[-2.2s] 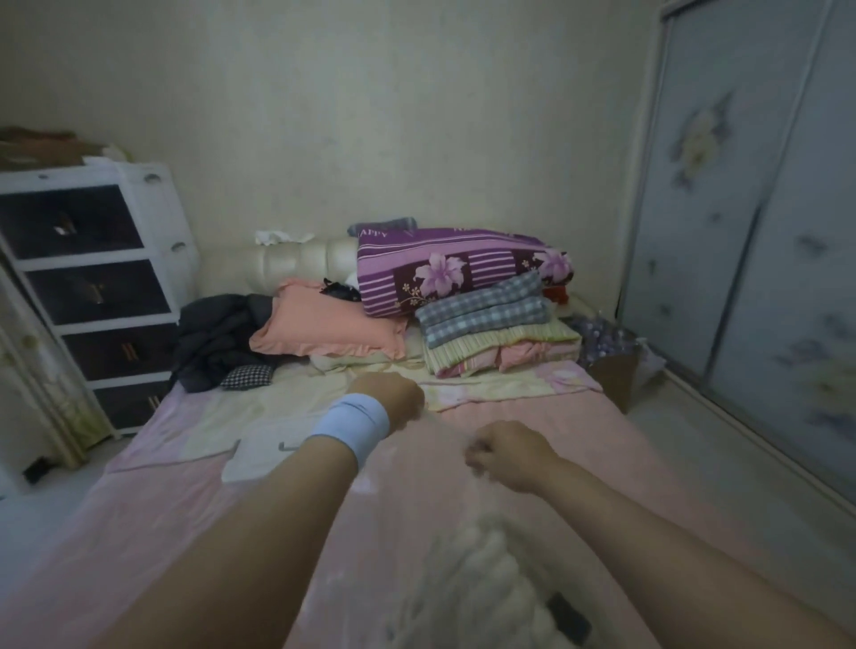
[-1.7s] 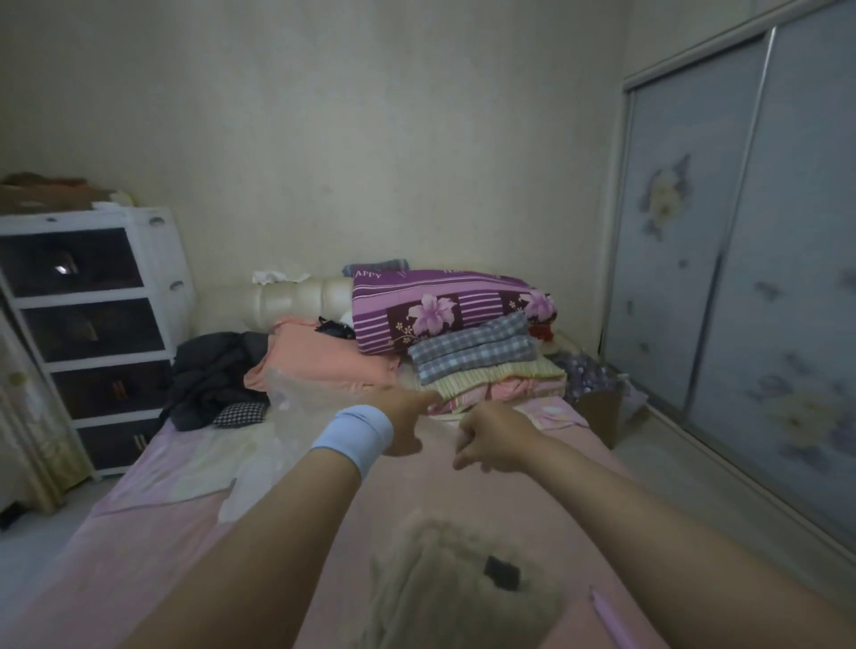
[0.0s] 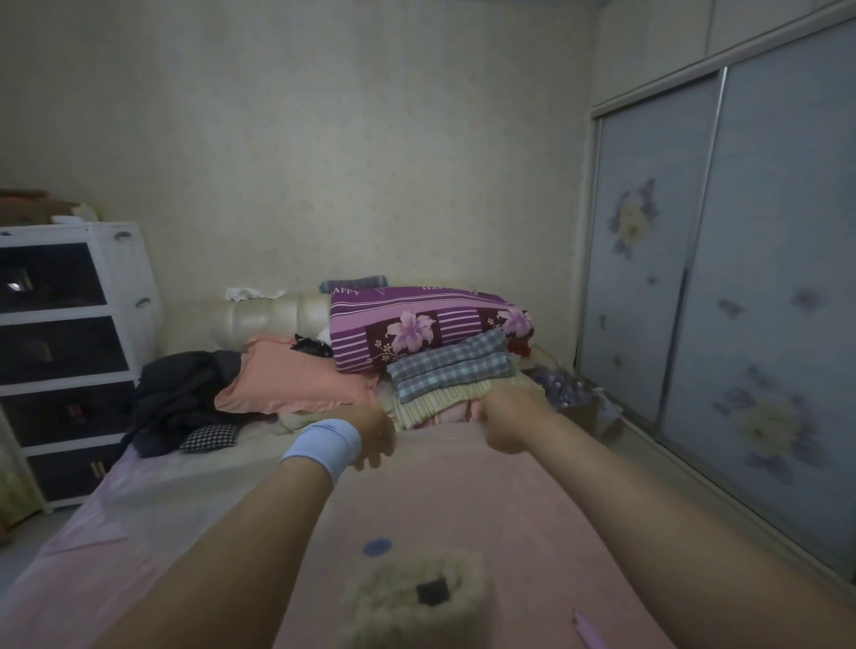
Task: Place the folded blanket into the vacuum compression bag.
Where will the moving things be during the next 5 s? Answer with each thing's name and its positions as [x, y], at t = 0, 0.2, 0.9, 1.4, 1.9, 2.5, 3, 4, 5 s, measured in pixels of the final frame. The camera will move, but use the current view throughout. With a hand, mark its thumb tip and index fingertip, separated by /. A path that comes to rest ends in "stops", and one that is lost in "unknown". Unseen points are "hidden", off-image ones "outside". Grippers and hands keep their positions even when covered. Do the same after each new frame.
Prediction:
clear plastic vacuum bag with blue valve: [401, 529] [389, 539] [323, 569] [299, 568] [343, 558] [379, 560] [378, 575] [376, 630] outside
folded cream blanket: [417, 602] [410, 609] [364, 646] outside [353, 641] outside outside [363, 612] outside
right hand: [498, 425]/[485, 424] [423, 454]/[411, 424] [331, 464]/[326, 452] [295, 442]/[281, 432] [356, 418]/[343, 367] [412, 401]/[412, 409] [400, 455]/[403, 463] [471, 608]/[468, 609] [391, 642]/[388, 609]

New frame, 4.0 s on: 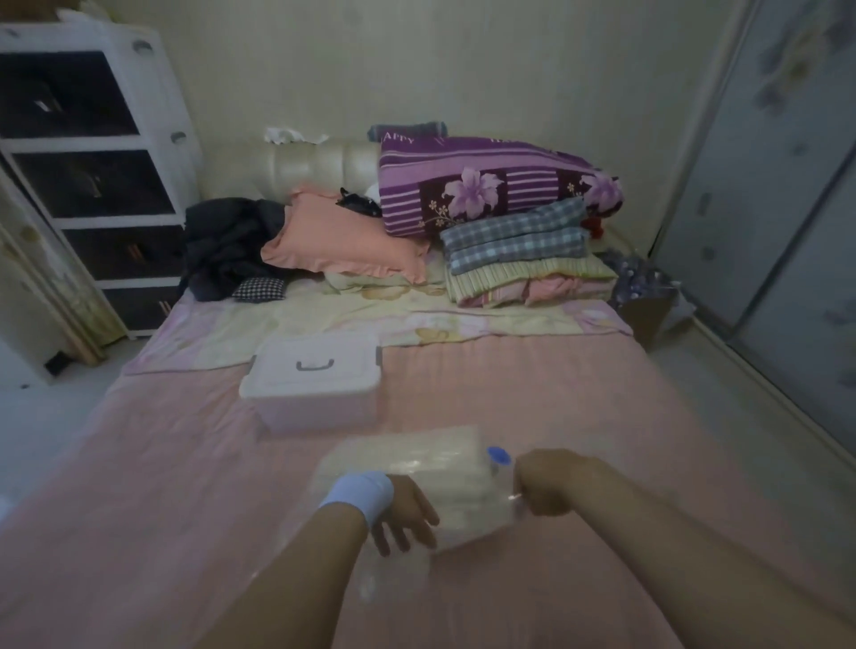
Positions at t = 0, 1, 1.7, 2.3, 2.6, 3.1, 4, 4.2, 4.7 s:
clear plastic vacuum bag with blue valve: [428, 502] [442, 561] [417, 596] [433, 634] [449, 571] [457, 544] [462, 577] [470, 566] [475, 572]
folded cream blanket: [415, 482] [421, 532] [437, 544] [464, 547] [475, 494] [485, 462] [489, 469] stops
left hand: [425, 541]/[431, 526] [410, 510]/[382, 493] [430, 565]/[420, 516] [466, 640]/[437, 539] [478, 570]/[457, 495] [476, 547]/[455, 497] [615, 599]/[610, 585] [638, 605]/[640, 585] [623, 593]/[635, 574]
right hand: [537, 500]/[530, 498] [434, 499]/[433, 471] [452, 552]/[471, 518] outside/[465, 563] [481, 570]/[486, 505] [490, 534]/[495, 498] [649, 623]/[639, 598] [655, 621]/[655, 613] [637, 588]/[628, 580]

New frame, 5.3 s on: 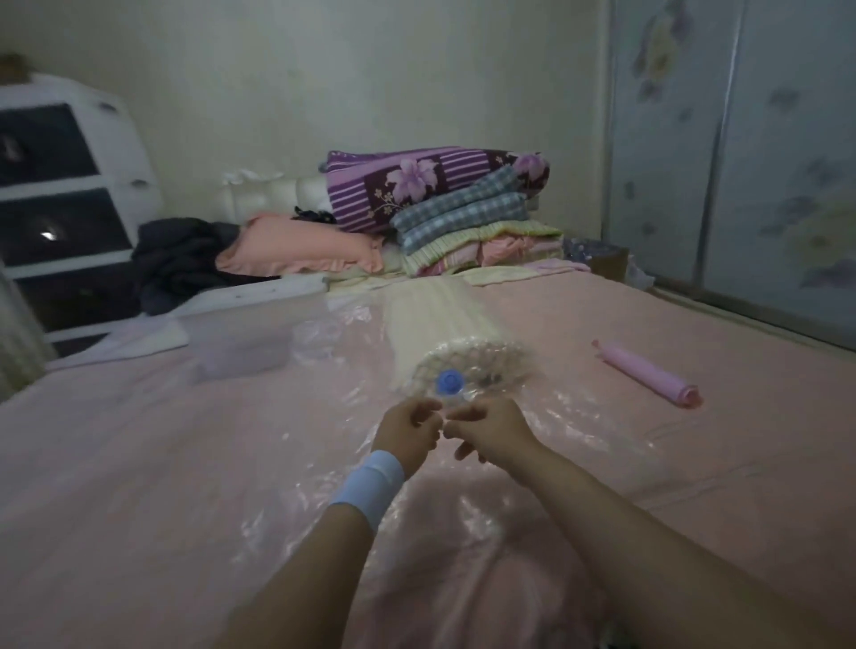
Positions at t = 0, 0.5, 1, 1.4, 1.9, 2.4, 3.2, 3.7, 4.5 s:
clear plastic vacuum bag with blue valve: [428, 401] [428, 437] [401, 454] [384, 464] [386, 456] [384, 454] [387, 453] [394, 450] [394, 452]
left hand: [435, 421]/[442, 411] [282, 516]/[295, 507] [203, 572]/[210, 575] [214, 567]/[224, 568] [181, 558]/[195, 549] [198, 571]/[210, 565] [219, 572]/[234, 566] [233, 576]/[240, 573] [235, 573]/[245, 567]
right hand: [447, 428]/[446, 425] [292, 520]/[303, 515] [268, 578]/[256, 571] [237, 573]/[265, 577] [242, 546]/[242, 562] [211, 573]/[213, 578] [215, 578]/[210, 592] [235, 572]/[230, 589] [243, 559]/[245, 579]

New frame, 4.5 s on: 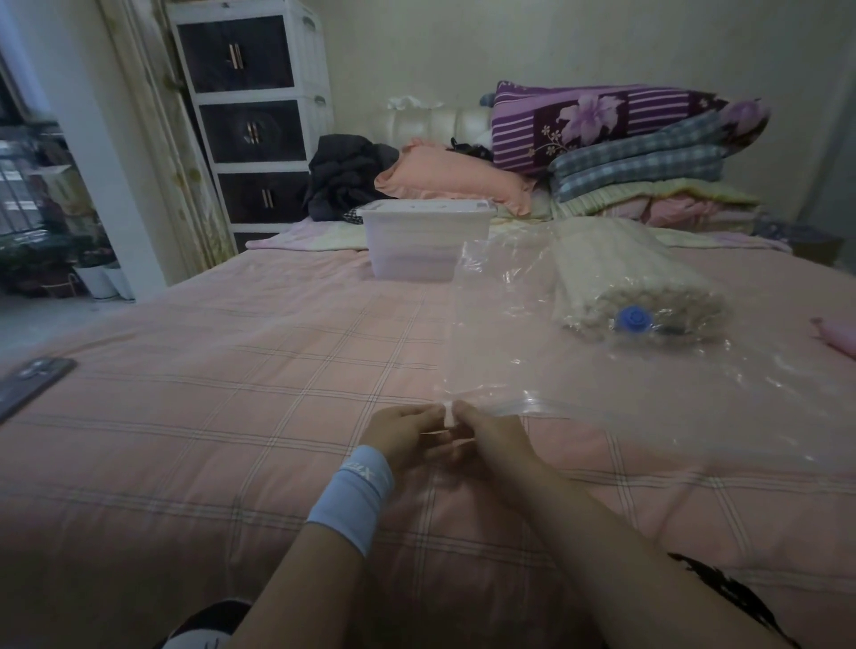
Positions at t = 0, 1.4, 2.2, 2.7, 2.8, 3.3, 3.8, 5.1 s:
clear plastic vacuum bag with blue valve: [615, 352] [620, 349] [631, 350] [632, 348] [637, 346] [644, 347] [632, 343] [633, 342]
left hand: [447, 415]/[451, 414] [439, 420]/[440, 426] [466, 413]/[470, 420] [462, 408]/[465, 412] [471, 401]/[473, 404] [520, 405]/[524, 410] [499, 400]/[500, 405] [612, 399]/[615, 408]
right hand: [451, 408]/[449, 424] [471, 413]/[472, 418] [483, 414]/[484, 417] [534, 406]/[535, 414] [537, 400]/[539, 408] [539, 409]/[543, 414] [590, 402]/[590, 411] [613, 401]/[610, 405]

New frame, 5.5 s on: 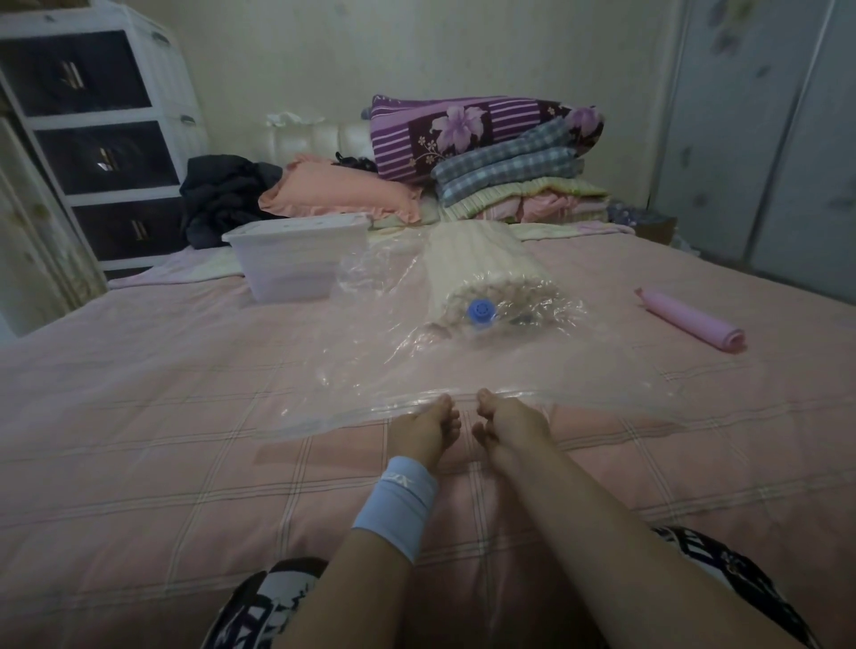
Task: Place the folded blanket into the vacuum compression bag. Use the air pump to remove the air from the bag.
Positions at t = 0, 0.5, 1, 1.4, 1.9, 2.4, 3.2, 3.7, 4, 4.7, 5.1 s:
clear plastic vacuum bag with blue valve: [465, 337] [467, 330] [470, 329] [465, 328] [467, 325] [471, 324] [471, 325] [472, 325] [472, 347] [439, 349] [431, 366]
left hand: [452, 402]/[456, 408] [459, 383]/[462, 390] [512, 387]/[515, 394] [507, 381]/[509, 390] [564, 382]/[562, 379] [560, 375]/[560, 380] [612, 398]/[616, 401] [605, 404]/[599, 402] [648, 415]/[655, 444] [476, 385]/[450, 347] [480, 433]/[445, 388]
right hand: [472, 396]/[475, 400] [523, 376]/[527, 380] [532, 386]/[535, 394] [571, 374]/[574, 382] [563, 387]/[567, 392] [609, 374]/[615, 379] [620, 399]/[625, 401] [679, 379]/[678, 387] [652, 375]/[661, 389] [528, 400]/[519, 360] [530, 438]/[523, 402]

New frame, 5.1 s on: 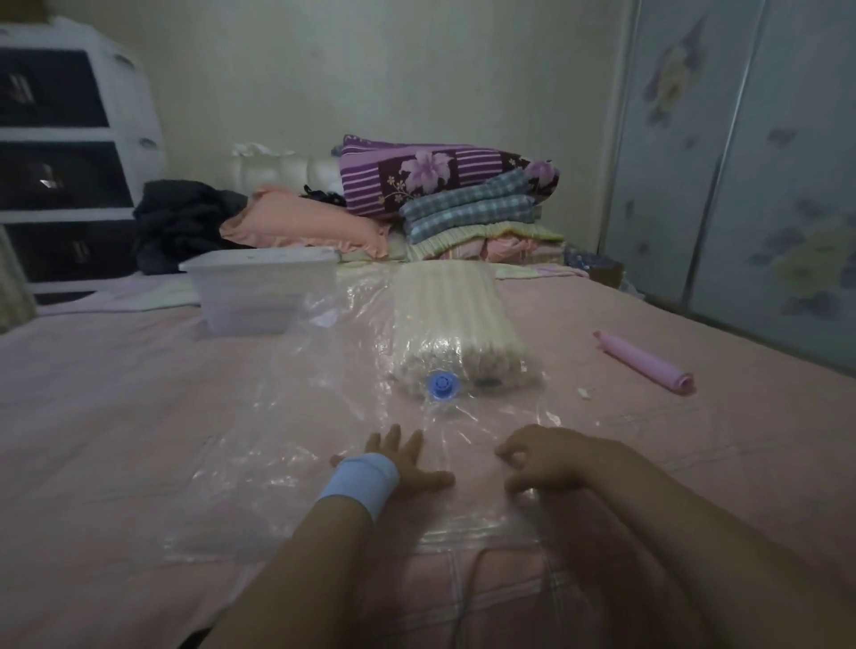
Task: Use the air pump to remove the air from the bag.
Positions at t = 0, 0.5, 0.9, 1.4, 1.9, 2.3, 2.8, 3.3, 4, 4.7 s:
left hand: [452, 480]/[415, 431] [419, 371]/[420, 359] [410, 359]/[418, 355] [451, 371]/[439, 348] [444, 373]/[437, 346] [437, 373]/[439, 349] [440, 377]/[440, 360] [438, 379]/[443, 362] [439, 380]/[440, 362] [435, 376]/[437, 346]
right hand: [502, 484]/[494, 446] [457, 372]/[450, 362] [436, 377]/[443, 371] [443, 357]/[444, 354] [445, 368]/[439, 346] [438, 376]/[450, 363] [441, 378]/[448, 362] [436, 380]/[450, 361] [438, 378]/[452, 365] [438, 377]/[445, 336]

